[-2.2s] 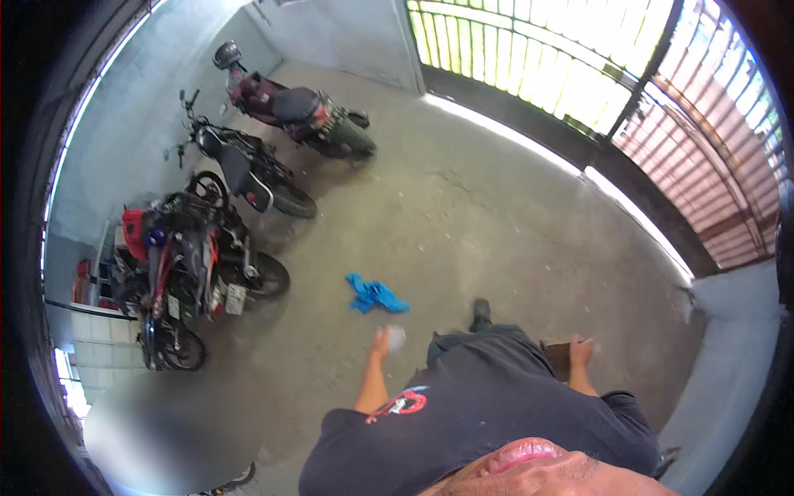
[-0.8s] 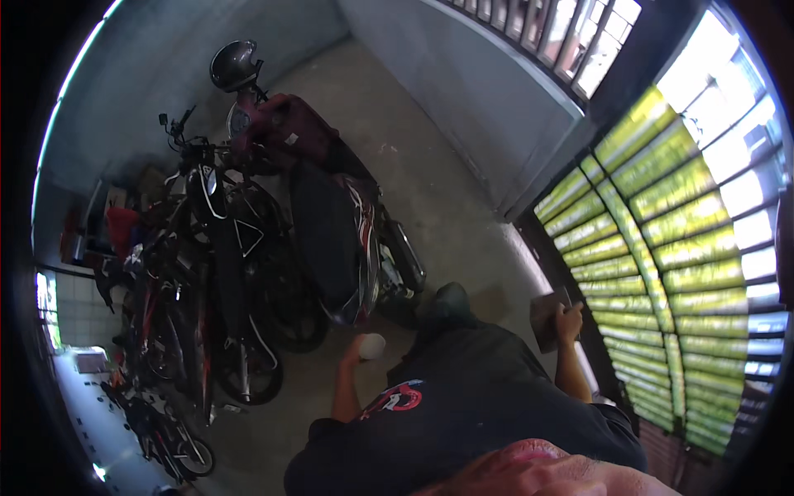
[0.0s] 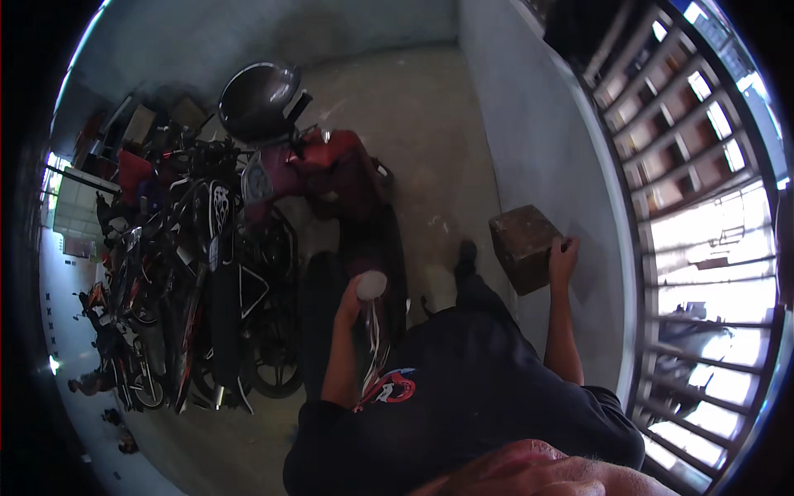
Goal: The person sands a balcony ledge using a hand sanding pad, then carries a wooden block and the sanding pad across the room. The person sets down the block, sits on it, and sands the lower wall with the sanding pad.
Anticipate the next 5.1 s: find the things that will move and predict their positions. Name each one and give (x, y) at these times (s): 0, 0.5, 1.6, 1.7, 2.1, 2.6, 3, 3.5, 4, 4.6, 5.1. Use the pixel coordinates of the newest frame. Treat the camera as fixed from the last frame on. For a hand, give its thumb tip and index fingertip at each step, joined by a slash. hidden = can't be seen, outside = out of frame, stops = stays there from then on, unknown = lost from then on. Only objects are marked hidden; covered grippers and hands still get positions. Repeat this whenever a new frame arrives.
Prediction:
round hand sanding pad: (371, 285) (373, 192) (323, 78) (316, 77) (291, 70) (312, 54) (341, 54) (352, 49) (356, 37) (359, 23) (364, 22)
brown wooden block: (526, 248) (461, 78) outside outside (340, 17) (345, 47) (369, 84) (369, 73) (374, 79) hidden hidden
left hand: (364, 283)/(370, 275) (358, 186)/(368, 187) (309, 78)/(316, 81) (304, 76)/(311, 78) (282, 69)/(288, 73) (305, 53)/(311, 57) (336, 53)/(341, 57) (348, 47)/(352, 52) (355, 35)/(357, 37) (360, 22)/(360, 23) (365, 21)/(365, 22)
right hand: (555, 237)/(565, 238) (476, 80)/(487, 80) (395, 5)/(403, 5) (381, 7)/(388, 5) (352, 30)/(358, 27) (352, 59)/(360, 56) (368, 98)/(375, 97) (367, 89)/(373, 88) (372, 98)/(373, 95) (380, 101)/(380, 103) (380, 101)/(382, 102)

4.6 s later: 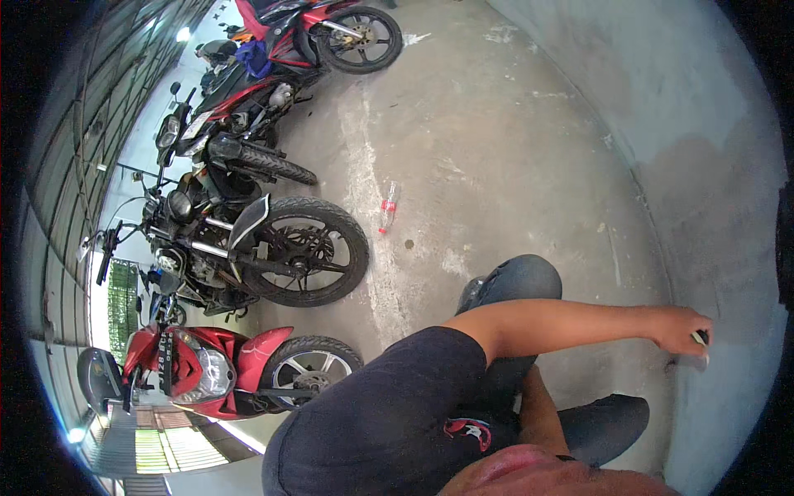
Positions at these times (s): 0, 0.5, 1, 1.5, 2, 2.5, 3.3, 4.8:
round hand sanding pad: (702, 345) (703, 362) (676, 386) (683, 385) (710, 332) (668, 324) (658, 350) (719, 404)
left hand: (699, 359)/(703, 343) (700, 377)/(705, 357) (664, 406)/(676, 383) (671, 405)/(685, 381) (698, 357)/(704, 335) (661, 341)/(668, 319) (644, 359)/(660, 349) (671, 379)/(690, 351)
right hand: (509, 367)/(521, 357) (511, 368)/(521, 361) (509, 364)/(517, 360) (520, 355)/(526, 355) (606, 337)/(606, 346) (682, 346)/(682, 347) (671, 342)/(666, 350) (724, 419)/(718, 419)

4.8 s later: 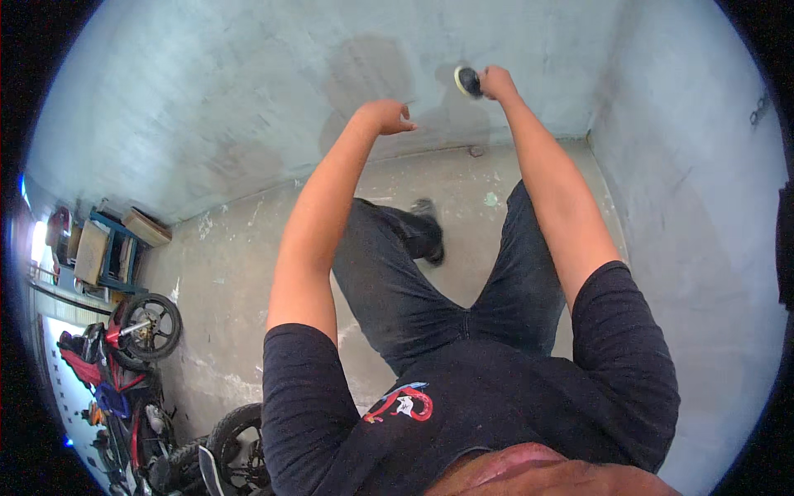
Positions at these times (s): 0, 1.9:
round hand sanding pad: (468, 82) (538, 27)
left hand: (416, 129)/(405, 118) (428, 191)/(423, 185)
right hand: (477, 71)/(484, 79) (538, 18)/(549, 23)

